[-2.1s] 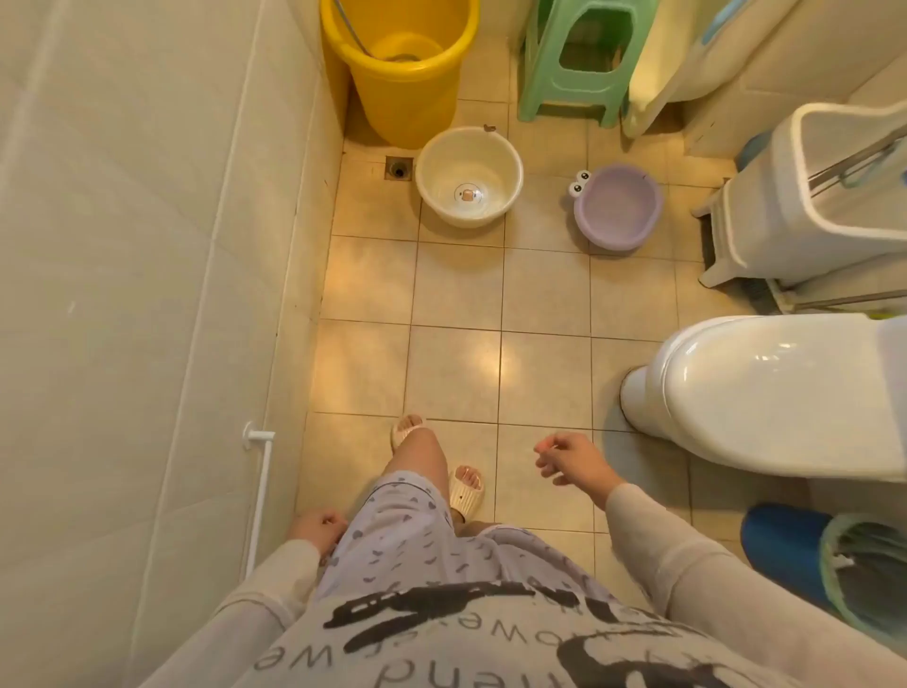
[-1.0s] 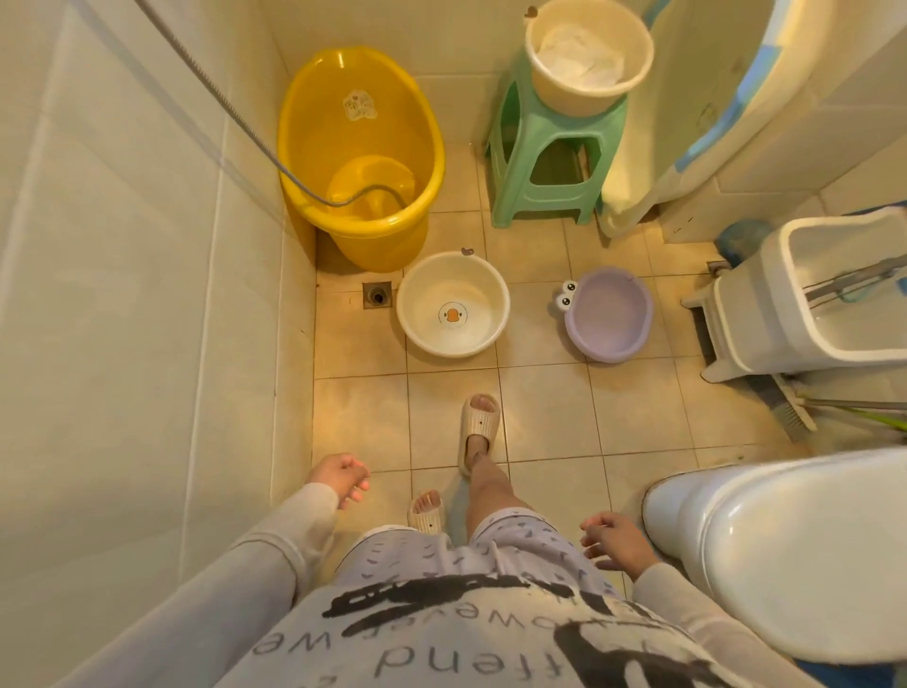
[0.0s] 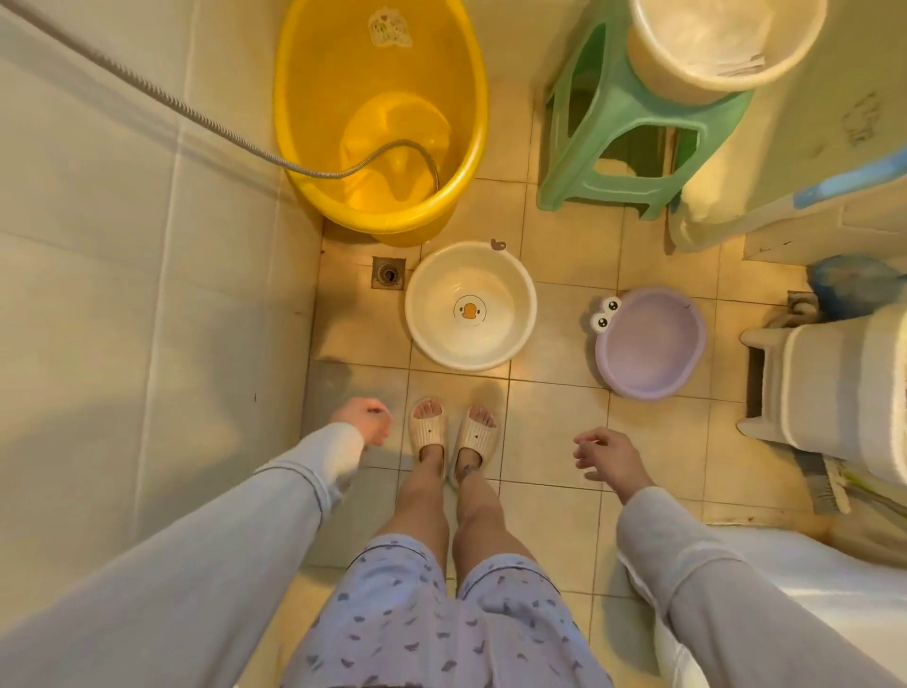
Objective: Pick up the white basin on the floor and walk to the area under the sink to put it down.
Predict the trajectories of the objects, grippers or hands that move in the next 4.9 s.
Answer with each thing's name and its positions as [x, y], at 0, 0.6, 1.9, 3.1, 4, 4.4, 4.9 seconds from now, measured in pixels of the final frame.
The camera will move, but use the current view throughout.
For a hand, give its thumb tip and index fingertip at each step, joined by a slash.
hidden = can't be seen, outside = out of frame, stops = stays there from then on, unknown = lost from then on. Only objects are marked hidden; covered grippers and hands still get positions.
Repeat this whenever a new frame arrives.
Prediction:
white basin with duck print: [471, 305] [471, 305] [523, 392] outside outside outside outside
left hand: [382, 415]/[393, 422] [422, 336]/[415, 340] [418, 390]/[406, 381] outside outside outside outside
right hand: [586, 445]/[573, 444] [509, 352]/[526, 352] [596, 464]/[608, 447] outside outside outside outside

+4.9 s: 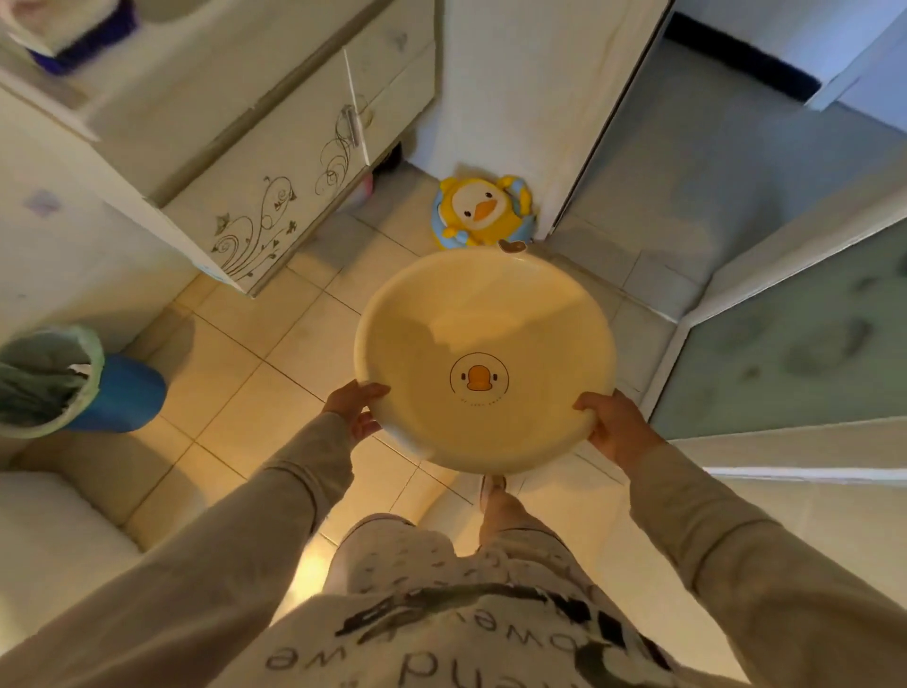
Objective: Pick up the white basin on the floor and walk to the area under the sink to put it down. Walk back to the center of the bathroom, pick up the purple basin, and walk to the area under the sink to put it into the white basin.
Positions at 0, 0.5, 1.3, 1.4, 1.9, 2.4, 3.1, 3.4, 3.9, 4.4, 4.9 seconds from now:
white basin with duck print: [485, 360] [489, 266] [402, 230] [400, 234] [385, 290] [344, 273] [332, 260] stops
left hand: [391, 392]/[382, 383] [420, 328]/[407, 332] [374, 307]/[365, 316] [373, 311]/[366, 318] [372, 344]/[367, 350] [335, 314]/[329, 314] [329, 303]/[331, 314] [360, 339]/[364, 344] [417, 349]/[422, 339] [437, 376]/[436, 372] [572, 441]/[571, 437]
right hand: [569, 405]/[576, 381] [572, 279]/[561, 273] [471, 220]/[463, 215] [467, 223]/[460, 220] [435, 275]/[431, 272] [379, 255]/[379, 253] [384, 242]/[385, 245] [432, 273]/[429, 272] [485, 245]/[485, 256] [458, 213]/[460, 221] [362, 339]/[367, 349]

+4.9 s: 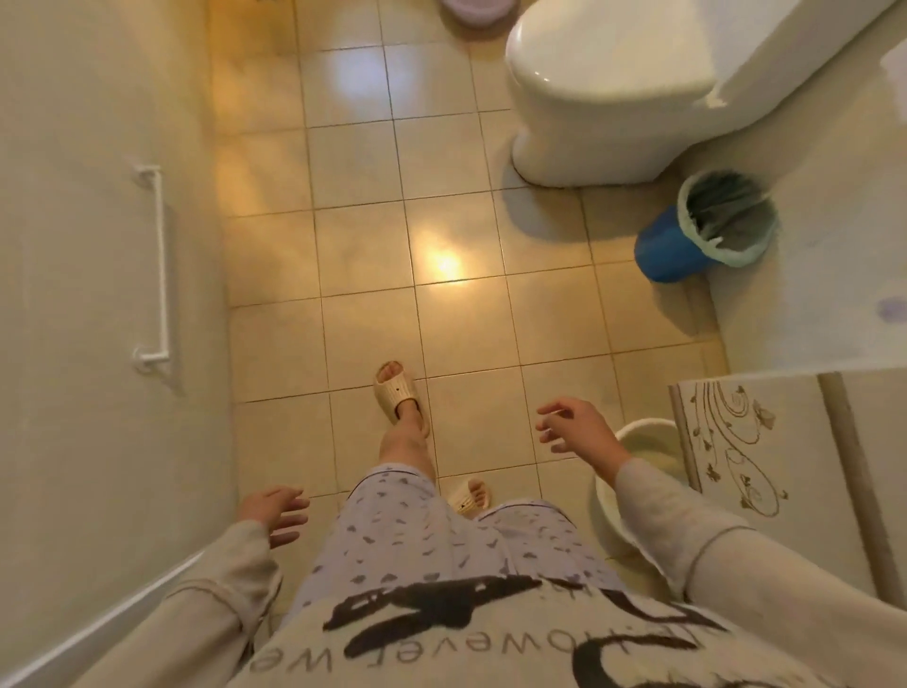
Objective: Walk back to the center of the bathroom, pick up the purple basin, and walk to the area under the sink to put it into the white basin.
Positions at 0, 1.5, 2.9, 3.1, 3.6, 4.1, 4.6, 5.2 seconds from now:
purple basin with cartoon eyes: [479, 7] [479, 7] [479, 7] [479, 7] [479, 7] [479, 7] outside outside
left hand: [299, 492]/[302, 496] [208, 48]/[210, 42] outside outside outside outside outside outside
right hand: [549, 419]/[537, 414] outside outside outside outside [477, 4]/[484, 21] [481, 3]/[487, 19] outside

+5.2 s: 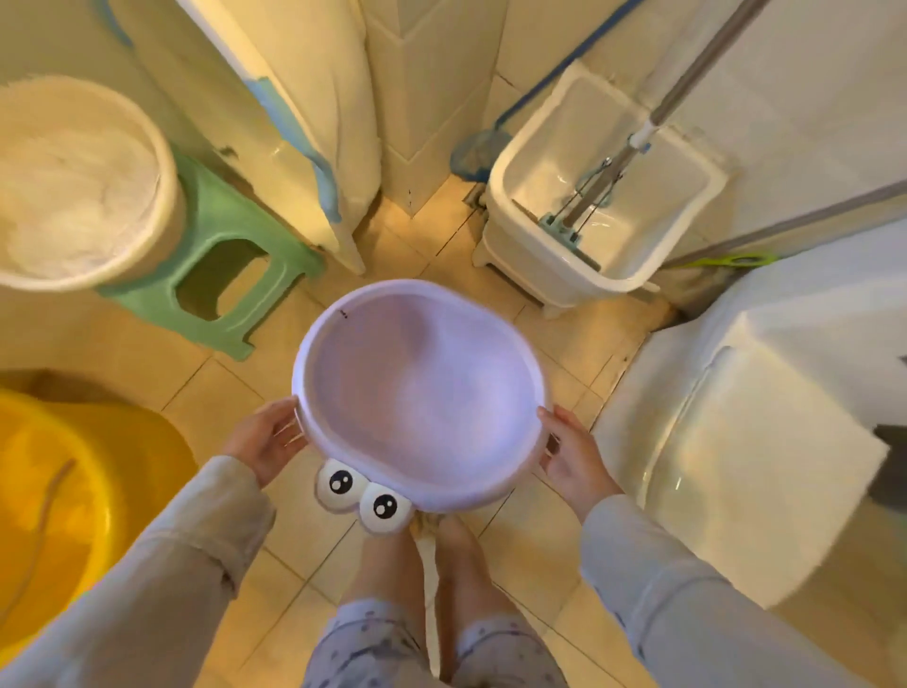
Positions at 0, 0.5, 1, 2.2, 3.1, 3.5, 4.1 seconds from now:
purple basin with cartoon eyes: [419, 394] [492, 488] outside outside outside outside outside
left hand: [299, 404]/[303, 402] [352, 421]/[354, 426] [561, 605]/[569, 615] outside outside outside outside
right hand: [533, 416]/[534, 406] [619, 570]/[611, 538] outside outside outside outside outside

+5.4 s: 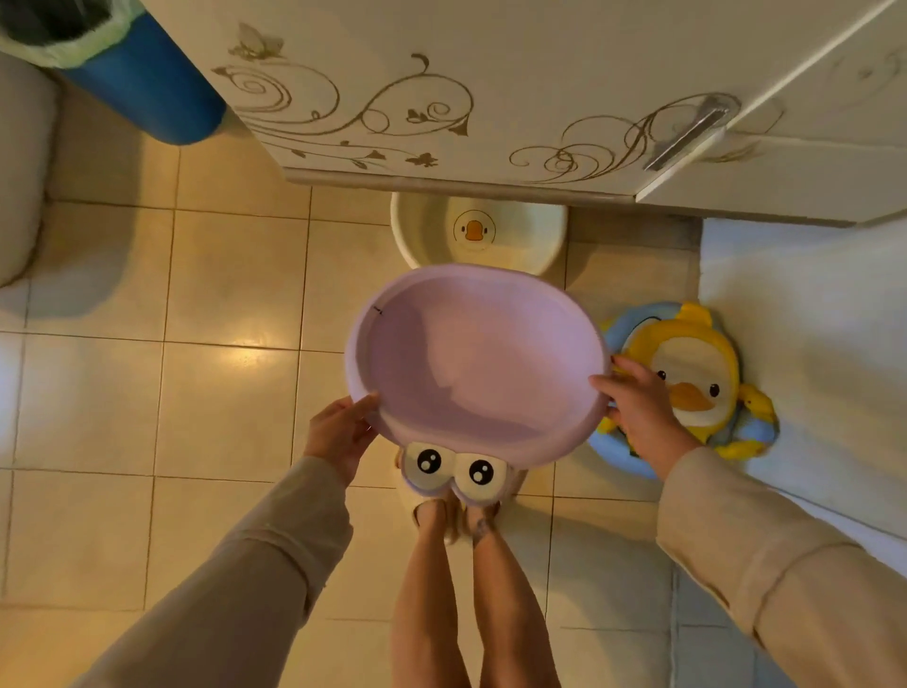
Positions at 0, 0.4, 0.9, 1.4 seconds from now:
purple basin with cartoon eyes: [478, 366] [480, 272] [470, 202] [473, 208]
left hand: [378, 398]/[372, 401] [407, 303]/[399, 305] [422, 250]/[411, 256] [427, 246]/[414, 261]
right hand: [589, 380]/[599, 355] [566, 284]/[572, 275] [539, 215]/[560, 182] [544, 231]/[553, 202]

